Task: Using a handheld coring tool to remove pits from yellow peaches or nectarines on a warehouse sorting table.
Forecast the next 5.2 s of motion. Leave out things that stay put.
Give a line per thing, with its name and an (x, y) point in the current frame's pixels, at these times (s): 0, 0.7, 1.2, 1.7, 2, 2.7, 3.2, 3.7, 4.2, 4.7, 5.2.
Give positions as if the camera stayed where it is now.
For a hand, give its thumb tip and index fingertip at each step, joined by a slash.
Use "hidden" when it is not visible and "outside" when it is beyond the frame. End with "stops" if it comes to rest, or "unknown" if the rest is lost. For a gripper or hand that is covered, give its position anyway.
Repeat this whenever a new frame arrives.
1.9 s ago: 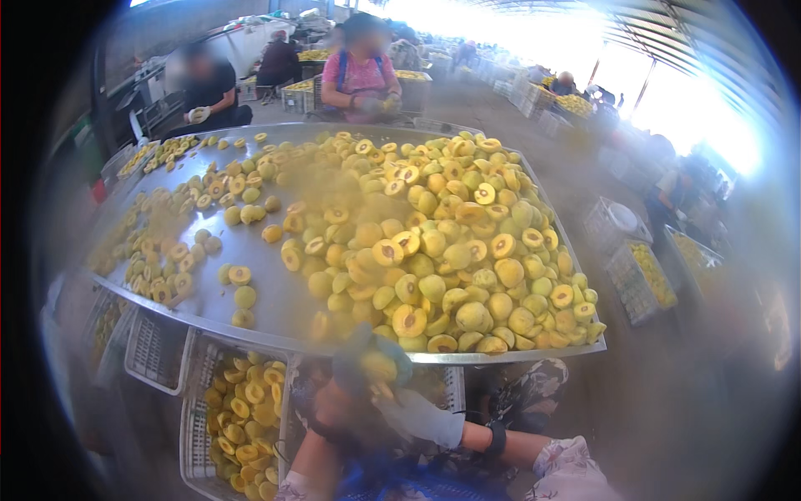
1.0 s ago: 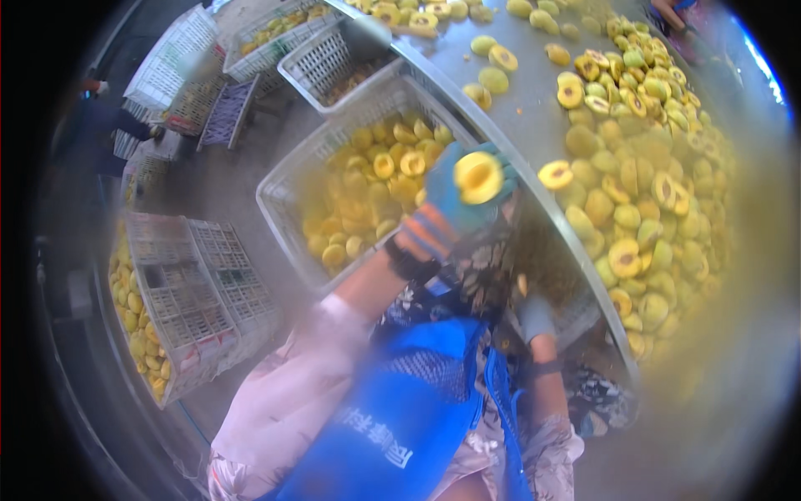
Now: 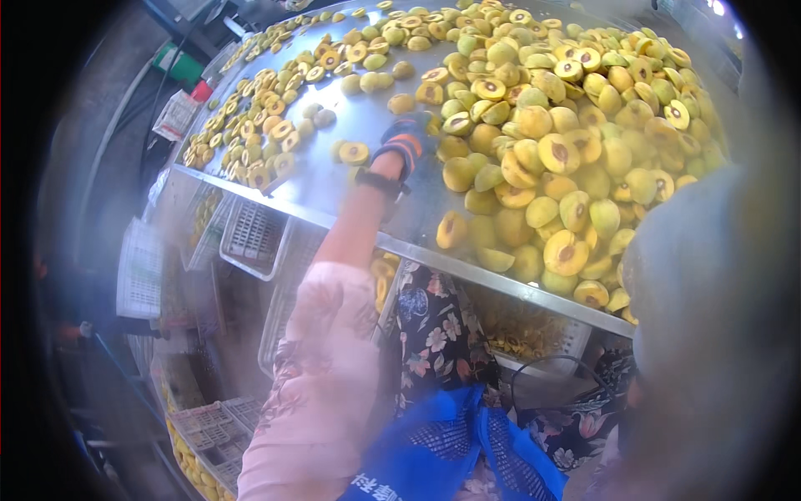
wooden-handled coring tool: hidden (558, 271) (463, 280) (498, 322) (494, 359) (503, 344) (496, 358) (470, 270) (498, 305) (514, 329) (523, 352)
yellow peach half: hidden (430, 198) (420, 277) hidden hidden hidden hidden hidden hidden hidden hidden
yellow peach half: hidden (454, 156) (454, 156) (454, 156) (454, 156) (454, 156) (444, 191) (428, 247) (485, 289) (504, 330) (471, 301)
left hand: (448, 137)/(431, 127) (403, 185)/(439, 172) (385, 263)/(433, 236) (505, 323)/(520, 312) (532, 342)/(546, 339) (379, 242)/(367, 227) (463, 160)/(464, 144) (412, 220)/(446, 223) (490, 262)/(493, 231) (491, 276)/(531, 296) (452, 270)/(486, 269)
right hand: (777, 260)/(733, 184) (543, 322)/(555, 271) (456, 305)/(472, 292) (512, 349)/(496, 331) (499, 373)/(496, 349) (497, 360)/(512, 343) (484, 383)/(502, 359) (465, 296)/(481, 280) (492, 320)/(493, 318) (502, 343)/(499, 352) (507, 368)/(518, 354)

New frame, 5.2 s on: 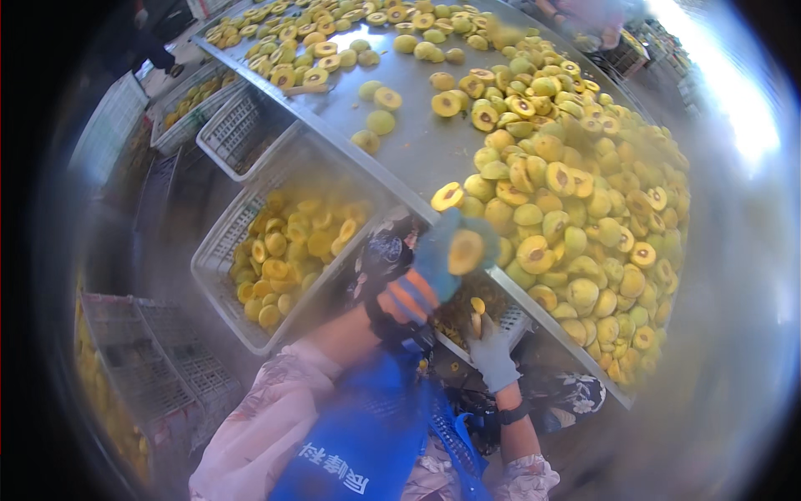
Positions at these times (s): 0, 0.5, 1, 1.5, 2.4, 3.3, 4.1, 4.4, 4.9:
wooden-handled coring tool: (477, 321) (444, 318) (440, 327) (475, 272) (452, 285) (459, 317) (458, 250) (464, 245) (464, 278)
yellow peach half: (484, 114) (484, 114) (460, 148) (417, 209) (459, 265) hidden hidden hidden hidden
yellow peach half: hidden hidden hidden hidden hidden (508, 162) (434, 203) (458, 214) (481, 258)
left hand: (455, 221)/(479, 232) (451, 131)/(448, 114) (469, 161)/(468, 146) (450, 221)/(447, 212) (455, 222)/(476, 241) (485, 174)/(487, 156) (439, 209)/(453, 185) (453, 204)/(462, 198) (485, 277)/(492, 285)
right hand: (461, 330)/(470, 323) (434, 328)/(446, 321) (432, 338)/(446, 332) (458, 287)/(461, 270) (435, 317)/(432, 309) (448, 336)/(464, 330) (452, 277)/(454, 265) (461, 273)/(465, 252) (446, 302)/(436, 289)

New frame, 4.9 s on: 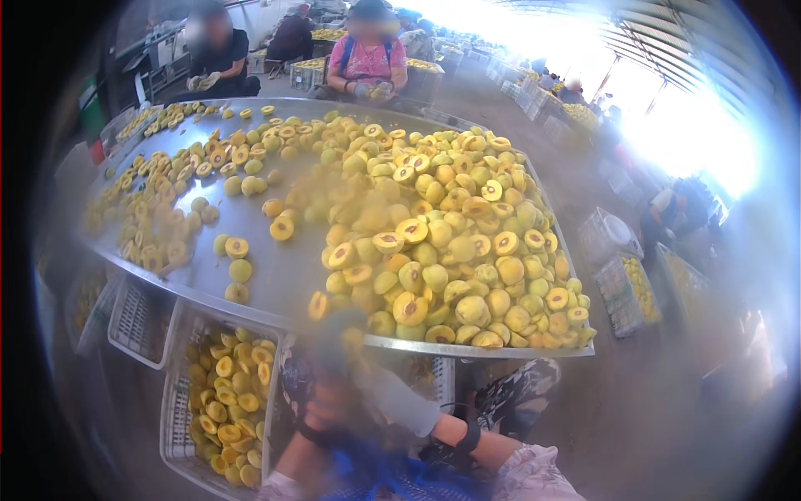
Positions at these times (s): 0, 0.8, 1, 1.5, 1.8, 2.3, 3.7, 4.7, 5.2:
wooden-handled coring tool: (359, 359) (377, 377) (375, 375) (399, 356) (389, 363) (379, 368) (363, 355) (369, 373) (383, 394)
yellow peach half: (352, 339) (368, 356) (371, 353) (393, 333) (382, 342) (389, 348) (347, 337) (357, 346) hidden
left hand: (361, 352)/(376, 353) (339, 328)/(376, 334) (347, 341)/(377, 338) (368, 319)/(394, 310) (354, 315)/(379, 315) (381, 344)/(377, 319) (344, 339)/(343, 324) (326, 312)/(358, 317) (282, 276)/(271, 266)
right hand: (357, 386)/(345, 381) (371, 399)/(370, 388) (372, 400)/(371, 384) (404, 369)/(388, 369) (392, 369)/(389, 389) (381, 407)/(376, 391) (360, 362)/(353, 343) (367, 393)/(364, 397) (383, 408)/(395, 396)

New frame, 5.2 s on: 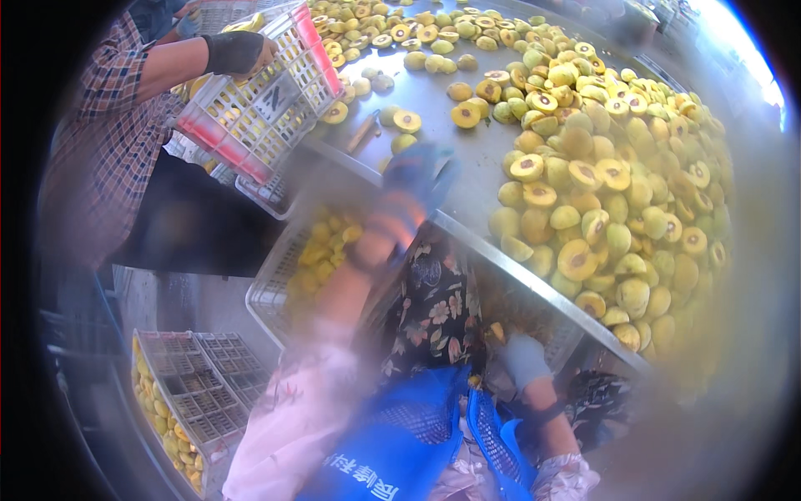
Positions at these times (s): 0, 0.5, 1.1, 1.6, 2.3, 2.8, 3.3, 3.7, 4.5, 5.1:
wooden-handled coring tool: (497, 332) (494, 342) (509, 299) (514, 242) (527, 290) (511, 323) (490, 329) (504, 330) (545, 258) (536, 299)
yellow peach half: (527, 167) (522, 160) (477, 200) (488, 235) (538, 276) (398, 256) hidden hidden hidden hidden
yellow peach half: hidden hidden hidden (539, 100) (539, 100) (539, 100) (539, 100) (534, 133) (505, 264) (516, 267)
left hand: (448, 169)/(438, 154) (513, 167)/(508, 155) (453, 175)/(479, 171) (474, 197)/(506, 192) (531, 220)/(555, 234) (381, 231)/(401, 232) (518, 114)/(510, 100) (539, 118)/(530, 104) (493, 234)/(518, 232) (509, 243)/(531, 238)
right hand: (489, 347)/(507, 340) (480, 364)/(491, 350) (494, 315)/(509, 291) (497, 260)/(515, 261) (514, 306)/(510, 320) (502, 330)/(516, 323) (483, 338)/(495, 330) (490, 344)/(500, 335) (527, 277)/(544, 264) (517, 318)/(534, 306)

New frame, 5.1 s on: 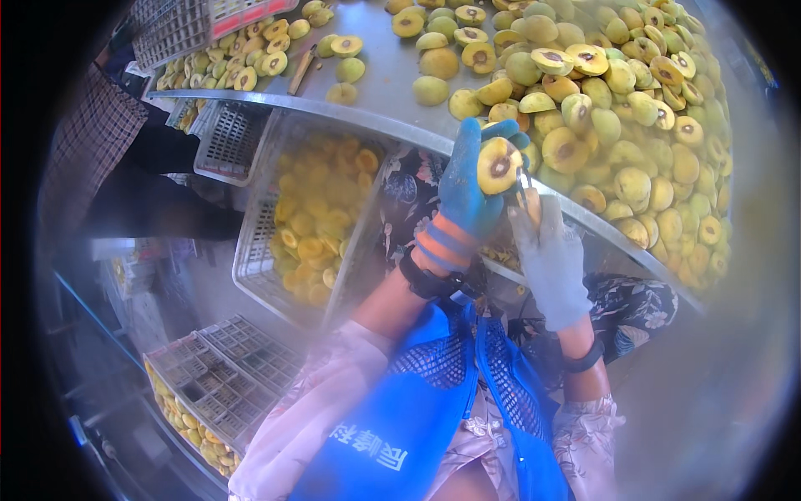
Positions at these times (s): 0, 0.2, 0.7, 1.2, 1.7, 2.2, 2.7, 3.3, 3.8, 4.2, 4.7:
wooden-handled coring tool: (529, 200) (523, 196) (526, 219) (526, 231) (533, 244) (497, 251) (576, 160) (510, 198) (512, 206) (519, 221) (517, 246)
yellow peach half: (499, 165) (506, 174) (520, 188) (527, 200) (500, 189) hidden hidden hidden hidden hidden hidden
yellow peach half: (551, 59) (551, 59) (551, 59) (551, 59) (551, 59) (553, 61) (536, 140) (472, 142) (494, 179) (512, 189) (453, 179)
left hand: (485, 139)/(511, 132) (480, 140)/(520, 139) (511, 156)/(536, 165) (517, 160)/(534, 169) (492, 193)/(495, 180) (532, 62)/(547, 41) (526, 114)/(531, 93) (471, 131)/(485, 111) (454, 154)/(498, 149) (466, 154)/(514, 155) (445, 170)/(451, 160)
right hand: (512, 225)/(529, 209) (509, 213)/(529, 201) (505, 233)/(518, 224) (521, 242)/(512, 266) (508, 255)/(517, 237) (488, 260)/(496, 255) (552, 176)/(555, 163) (493, 213)/(511, 192) (493, 219)/(510, 207) (504, 233)/(505, 238) (501, 260)/(508, 241)

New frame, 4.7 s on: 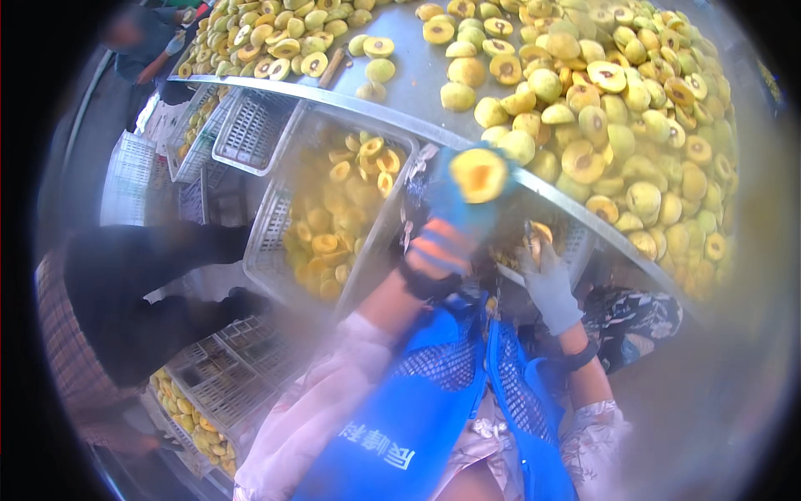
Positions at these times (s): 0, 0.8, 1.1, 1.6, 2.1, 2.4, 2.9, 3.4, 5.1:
wooden-handled coring tool: (534, 245) (543, 204) (547, 183) (530, 193) (533, 208) (531, 214) (534, 230) (519, 243) (527, 201)
yellow peach half: hidden (523, 106) (537, 146) (503, 171) (515, 181) (516, 185) (533, 201) (523, 197) hidden
yellow peach half: hidden hidden hidden hidden hidden hidden (496, 133) (496, 133) (510, 166)
left hand: (472, 165)/(478, 157) (511, 85)/(523, 85) (513, 127)/(539, 122) (460, 139)/(518, 136) (475, 147)/(520, 148) (480, 148)/(526, 154) (503, 148)/(545, 168) (510, 154)/(543, 180) (498, 157)/(514, 139)
right hand: (519, 258)/(525, 241) (524, 241)/(528, 221) (534, 175)/(552, 149) (517, 210)/(535, 204) (515, 220)/(536, 221) (517, 222)/(537, 226) (519, 242)/(519, 249) (504, 258)/(506, 255) (525, 218)/(538, 206)

